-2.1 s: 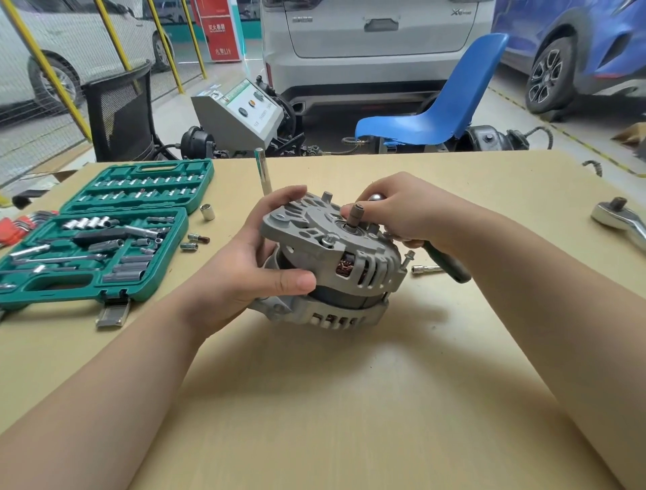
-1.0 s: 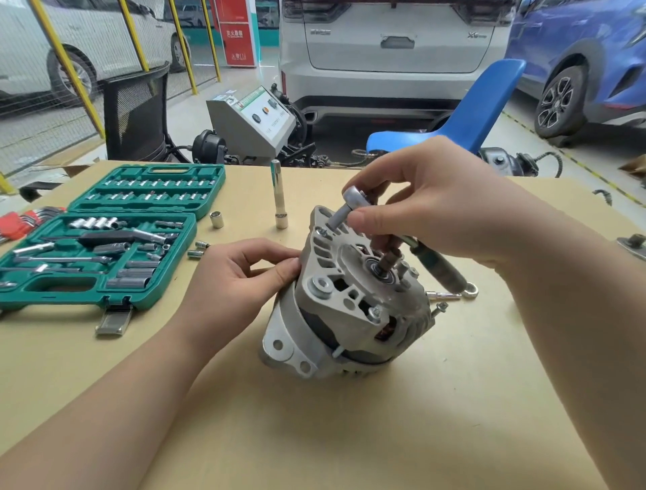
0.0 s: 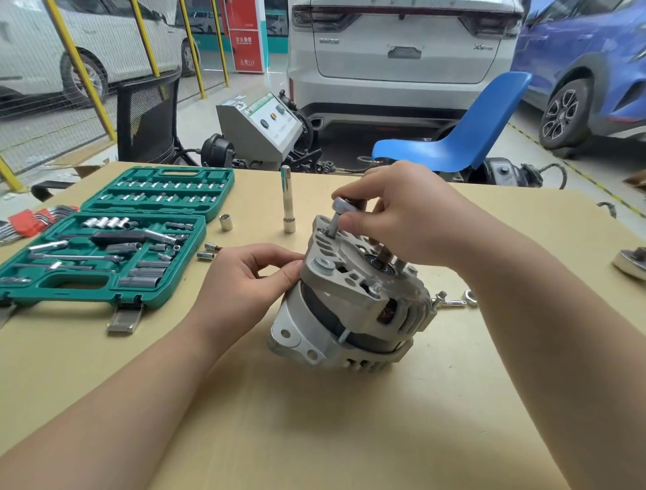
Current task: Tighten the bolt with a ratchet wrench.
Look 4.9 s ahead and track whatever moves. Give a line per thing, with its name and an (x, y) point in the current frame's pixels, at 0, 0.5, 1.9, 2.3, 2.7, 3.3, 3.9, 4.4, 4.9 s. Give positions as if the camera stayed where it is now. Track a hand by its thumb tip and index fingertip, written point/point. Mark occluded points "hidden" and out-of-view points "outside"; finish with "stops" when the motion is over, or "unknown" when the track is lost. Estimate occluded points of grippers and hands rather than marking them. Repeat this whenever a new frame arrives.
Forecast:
silver car alternator: (353, 298) (354, 299) (350, 299) (348, 299) (352, 302) (364, 315) (371, 320) (368, 319) (371, 324)
small ratchet wrench with green handle: (348, 208) (351, 195) (327, 204) (323, 205) (331, 206) (336, 193) (291, 176) (310, 214) (335, 192)
left hand: (298, 269)/(305, 265) (301, 266)/(308, 263) (323, 228)/(328, 222) (312, 228)/(324, 226) (327, 225)/(341, 232) (338, 240)/(351, 232) (341, 233)/(348, 237) (347, 236)/(350, 239) (348, 246)/(352, 237)
right hand: (341, 215)/(348, 220) (344, 197)/(336, 205) (326, 206)/(331, 208) (320, 205)/(335, 213) (337, 210)/(332, 203) (327, 200)/(336, 193) (327, 206)/(335, 225) (341, 230)/(326, 220) (322, 196)/(371, 225)

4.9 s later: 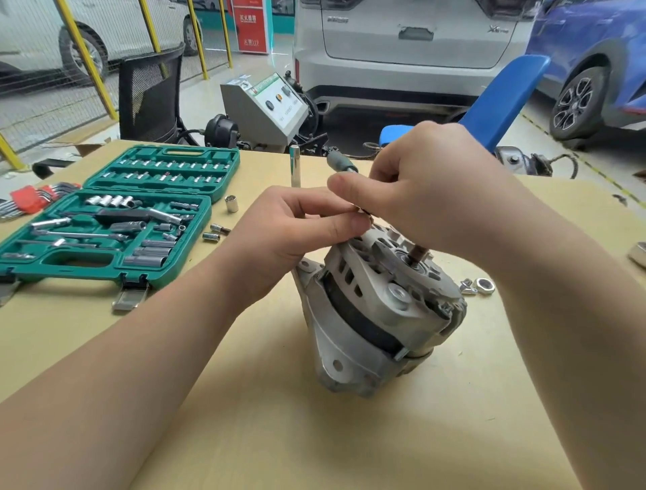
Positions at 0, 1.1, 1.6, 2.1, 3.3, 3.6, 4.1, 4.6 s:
silver car alternator: (382, 308) (382, 312) (383, 315) (382, 313) (364, 295) (364, 294) (351, 285) (349, 280)
small ratchet wrench with green handle: (348, 170) (321, 188) (299, 156) (317, 161) (584, 249) (495, 309) (463, 301) (452, 299)
left hand: (360, 227)/(364, 219) (355, 218)/(363, 213) (358, 222)/(364, 219) (355, 225)/(362, 215) (338, 210)/(347, 228) (332, 203)/(349, 229) (301, 196)/(302, 244) (321, 183)/(349, 195)
right hand: (334, 173)/(384, 206) (363, 215)/(346, 204) (344, 198)/(343, 203) (333, 187)/(360, 210) (509, 260)/(503, 264) (453, 285)/(420, 308) (429, 272)/(391, 265) (414, 285)/(393, 266)

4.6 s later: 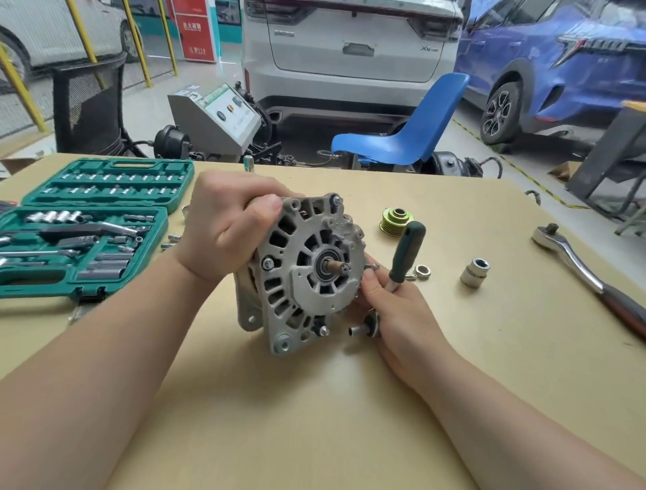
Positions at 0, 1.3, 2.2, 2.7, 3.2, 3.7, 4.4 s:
silver car alternator: (305, 273) (324, 243) stops
small ratchet wrench with green handle: (394, 283) (396, 226) (419, 231) (406, 219) (404, 221) (395, 231) (395, 205)
left hand: (273, 189)/(299, 198) (327, 208)/(325, 204) (350, 282)/(330, 217) (327, 252)/(316, 208) (349, 268)/(350, 221) (352, 260)/(359, 214) (354, 258)/(358, 252)
right hand: (362, 274)/(344, 259) (375, 214)/(356, 207) (375, 283)/(374, 255) (367, 272)/(371, 240) (370, 274)/(370, 246) (371, 268)/(366, 235) (382, 250)/(369, 248)

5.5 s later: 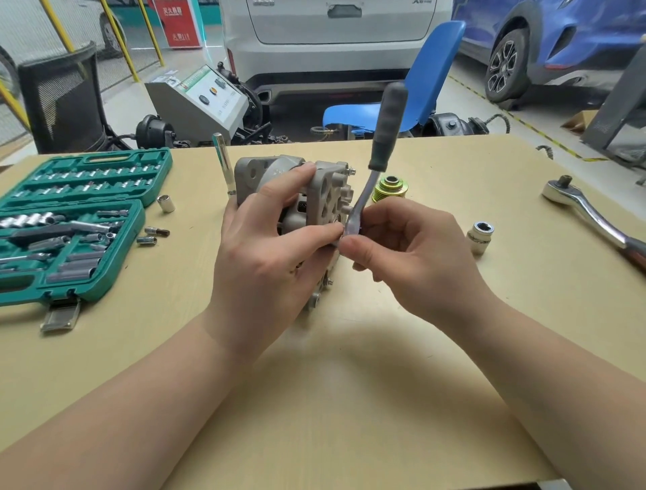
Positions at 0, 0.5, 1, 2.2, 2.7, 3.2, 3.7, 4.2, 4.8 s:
small ratchet wrench with green handle: (376, 171) (371, 168) (377, 173) (352, 193) (364, 159) (328, 207) (330, 206) (347, 193) (364, 162)
left hand: (331, 234)/(331, 224) (330, 235)/(326, 227) (328, 237)/(326, 227) (328, 237)/(331, 222) (332, 233)/(329, 221) (334, 233)/(334, 211) (328, 228)/(326, 226) (330, 242)/(277, 173) (331, 235)/(262, 190)
right hand: (343, 243)/(351, 232) (339, 240)/(350, 230) (337, 241)/(353, 242) (341, 246)/(350, 225) (338, 227)/(346, 228) (338, 249)/(348, 228) (338, 249)/(348, 229) (329, 251)/(343, 231) (332, 234)/(346, 228)

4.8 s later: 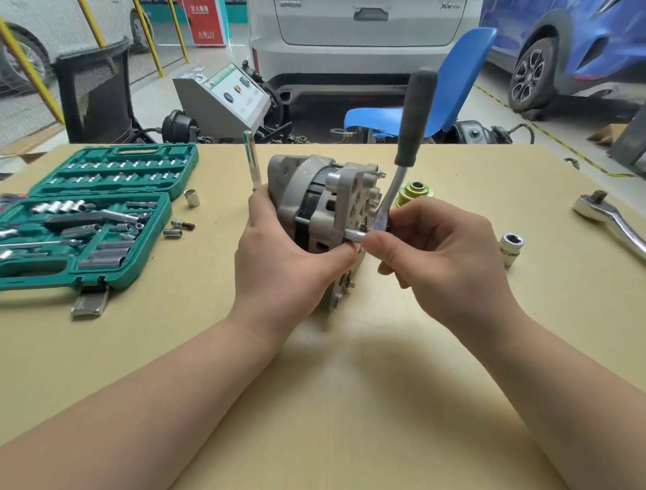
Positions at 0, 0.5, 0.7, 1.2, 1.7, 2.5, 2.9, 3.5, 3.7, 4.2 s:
small ratchet wrench with green handle: (403, 167) (385, 198) (403, 170) (363, 283) (392, 179) (382, 202) (406, 176) (414, 183) (399, 187) (408, 191)
left hand: (362, 239)/(294, 189) (367, 237)/(291, 189) (362, 236)/(295, 191) (364, 237)/(295, 187) (374, 237)/(293, 187) (366, 239)/(291, 189) (364, 242)/(296, 192) (350, 232)/(352, 228) (352, 232)/(350, 224) (350, 237)/(350, 235)
right hand: (365, 238)/(379, 233) (363, 249)/(380, 232) (377, 227)/(382, 237) (366, 256)/(374, 237) (361, 246)/(379, 234) (361, 254)/(378, 236) (373, 226)/(385, 243) (376, 234)/(378, 239) (370, 246)/(375, 229) (364, 246)/(382, 245)

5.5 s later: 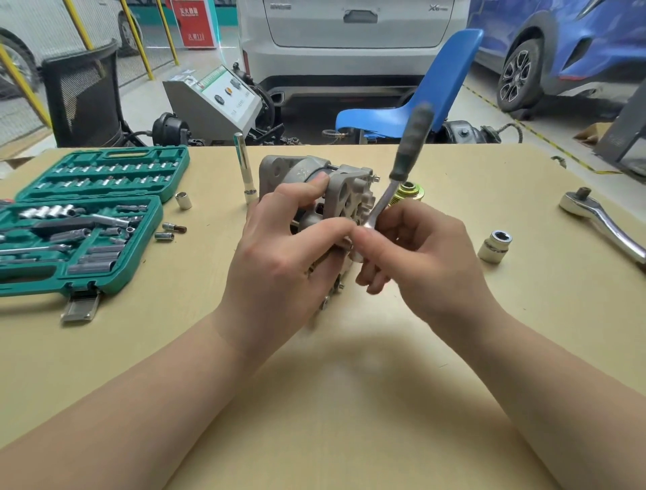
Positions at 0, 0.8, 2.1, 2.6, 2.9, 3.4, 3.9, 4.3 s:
small ratchet wrench with green handle: (397, 180) (340, 223) (378, 208) (399, 186) (371, 226) (358, 222) (398, 185) (395, 184)
left hand: (334, 240)/(340, 228) (337, 247)/(330, 211) (334, 241)/(338, 226) (334, 241)/(341, 228) (335, 241)/(338, 229) (336, 241)/(341, 225) (337, 242)/(341, 228) (336, 236)/(336, 228)
right hand: (355, 235)/(367, 240) (347, 258)/(355, 231) (348, 256)/(362, 247) (356, 235)/(367, 250) (353, 255)/(367, 247) (349, 258)/(367, 248) (357, 235)/(369, 248) (351, 242)/(364, 241)

